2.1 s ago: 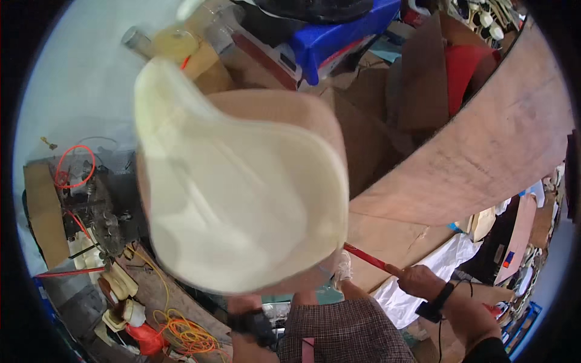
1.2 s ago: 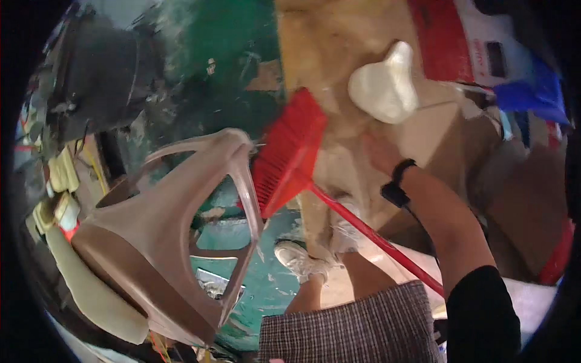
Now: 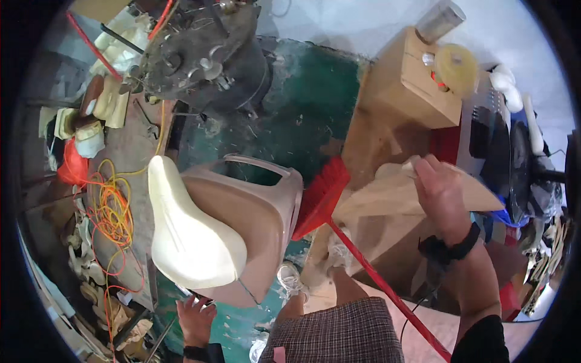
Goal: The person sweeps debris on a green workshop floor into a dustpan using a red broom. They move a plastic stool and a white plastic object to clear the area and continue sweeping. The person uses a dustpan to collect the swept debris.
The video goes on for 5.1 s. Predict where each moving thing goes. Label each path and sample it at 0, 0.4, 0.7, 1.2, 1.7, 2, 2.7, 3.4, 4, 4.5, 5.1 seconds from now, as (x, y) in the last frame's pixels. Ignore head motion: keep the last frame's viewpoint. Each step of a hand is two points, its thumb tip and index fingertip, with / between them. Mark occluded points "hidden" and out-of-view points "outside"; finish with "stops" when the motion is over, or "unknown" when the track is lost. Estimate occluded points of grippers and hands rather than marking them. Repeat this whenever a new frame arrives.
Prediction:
red broom: (329, 221) (329, 221) (329, 221) (329, 221) (329, 221) (329, 221) (337, 229) (397, 235) (401, 239) (376, 230) (400, 272)
beige plastic stool: (250, 222) (250, 222) (250, 222) (250, 222) (250, 222) (250, 222) (250, 222) (290, 166) (325, 120) (330, 117) (316, 109)
cream foam bicycle saddle: (191, 236) (191, 236) (191, 236) (191, 236) (191, 236) (191, 236) (191, 236) (239, 154) (292, 85) (311, 60) (296, 63)
flat cardboard sheet: (413, 195) (310, 112) (307, 94) (355, 119) (322, 110) (313, 113) (364, 129) stops
left hand: (174, 299)/(194, 294) (172, 307)/(193, 292) (166, 310)/(183, 289) (180, 304)/(186, 288) unknown
right hand: (422, 176)/(423, 173) (274, 59)/(270, 54) (274, 21)/(272, 12) (413, 168)/(428, 152) (368, 142)/(371, 134) (349, 125)/(353, 112) (344, 250)/(344, 233) (421, 286)/(423, 270) (423, 288)/(425, 275) (411, 296)/(414, 276) (401, 323)/(408, 312)

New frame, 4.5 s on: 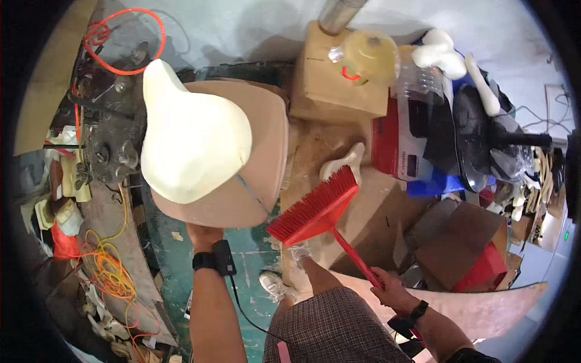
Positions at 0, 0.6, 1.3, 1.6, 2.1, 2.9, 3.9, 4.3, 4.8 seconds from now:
red broom: (332, 229) (376, 249) (364, 245) (360, 251) (361, 247) (355, 175) (354, 218) (349, 171) (351, 245)
beige plastic stool: (245, 154) (232, 150) stops
cream foam bicycle saddle: (191, 138) (179, 148) (179, 148) (179, 148) (179, 148) (214, 138) (509, 102) stops
white bicycle saddle shell: (343, 165) (343, 165) (343, 165) (350, 173) (313, 242) (172, 137) (520, 102) stops
left hand: (189, 207)/(205, 197) (318, 185)/(305, 175) (325, 193)/(311, 184) (339, 182)/(331, 176) (282, 282)/(271, 263) (149, 185)/(154, 173) (499, 100)/(490, 99) (254, 304)/(252, 300) (224, 353)/(223, 348)
right hand: (372, 289)/(373, 270) (380, 307)/(386, 295) (376, 297)/(377, 285) (369, 303)/(373, 290) (369, 295)/(370, 282) (365, 239)/(368, 225) (367, 289)/(372, 272) (387, 281)/(387, 261) (376, 322)/(378, 306)

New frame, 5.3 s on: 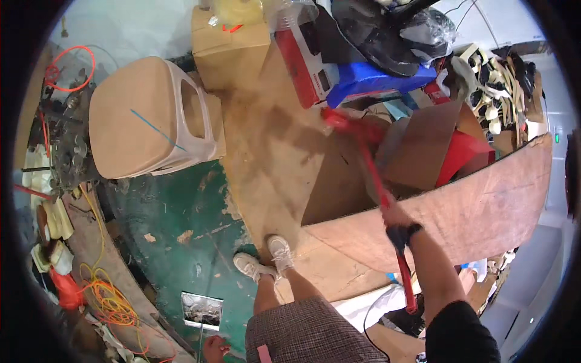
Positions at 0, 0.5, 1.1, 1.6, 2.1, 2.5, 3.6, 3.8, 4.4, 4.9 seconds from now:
red broom: (361, 143) (366, 134) (386, 159) (350, 136) (353, 146) (298, 204) (228, 295) (204, 278) (205, 348) (159, 293)
long-handled metal dustpan: (202, 310) (204, 308) (202, 310) (199, 307) (202, 307) (201, 310) (199, 316) (197, 320) (192, 323) (204, 337)
left hand: (219, 339)/(218, 335) (224, 344)/(219, 335) (212, 331)/(212, 329) (181, 325)/(183, 321) (182, 322)/(186, 323) (209, 354)/(214, 354) outside outside outside outside
right hand: (380, 207)/(381, 192) (393, 186)/(392, 172) (395, 187)/(392, 188) (347, 165)/(350, 156) (356, 210)/(362, 196) (351, 282)/(351, 260) (294, 344)/(291, 324) (286, 330)/(276, 312) outside/(264, 357) (226, 315)/(206, 303)

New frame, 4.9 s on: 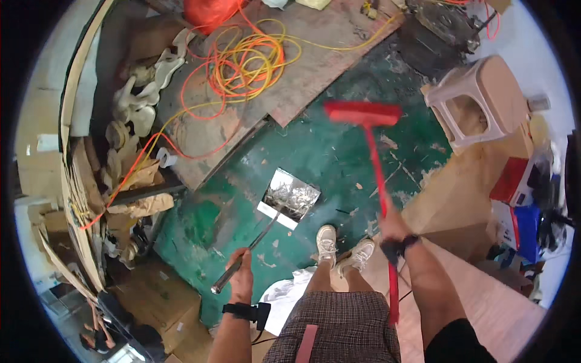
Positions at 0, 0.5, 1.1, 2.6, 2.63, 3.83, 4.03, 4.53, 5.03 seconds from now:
red broom: (369, 131) (272, 167) (420, 197) (342, 210) (340, 213) (242, 289) (212, 280) (199, 317) (164, 269)
long-handled metal dustpan: (290, 197) (282, 236) (274, 269) (287, 243) (287, 243) (276, 265) (276, 282) (276, 304) (250, 296)
white woven sack: (286, 298) (286, 298) (286, 298) (387, 323) (390, 325) (353, 347) stops
left hand: (245, 254)/(246, 253) (244, 304)/(247, 305) (264, 308)/(263, 307) (434, 353)/(436, 353) (436, 355)/(438, 355) (258, 353)/(260, 348) (261, 357)/(266, 354) outside outside
right hand: (385, 215)/(388, 189) (339, 217)/(330, 200) (433, 246)/(436, 226) (409, 231)/(405, 212) (409, 230)/(396, 215) (330, 326)/(313, 309) (274, 303)/(262, 288) (218, 314)/(209, 308) (171, 246)/(168, 245)

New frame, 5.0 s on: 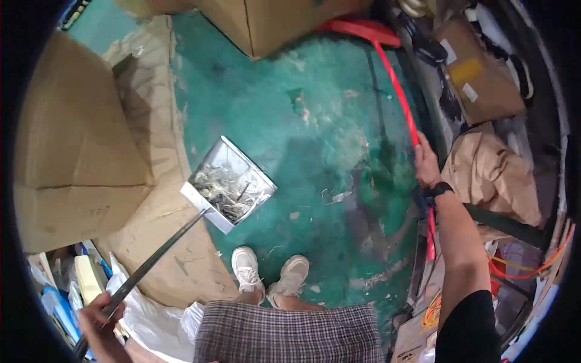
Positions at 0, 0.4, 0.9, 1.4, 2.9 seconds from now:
red broom: (379, 50) (418, 77) (369, 193) (438, 189) (253, 231)
long-handled metal dustpan: (229, 184) (235, 181) (238, 188) (241, 198) (243, 202)
left hand: (82, 306)/(103, 311) (75, 278)/(95, 281) (142, 304)/(146, 307) (165, 298)/(166, 298) (197, 274)/(191, 267)
right hand: (421, 146)/(421, 133) (426, 170)/(430, 159) (393, 352)/(405, 327) (408, 294)/(423, 275) outside

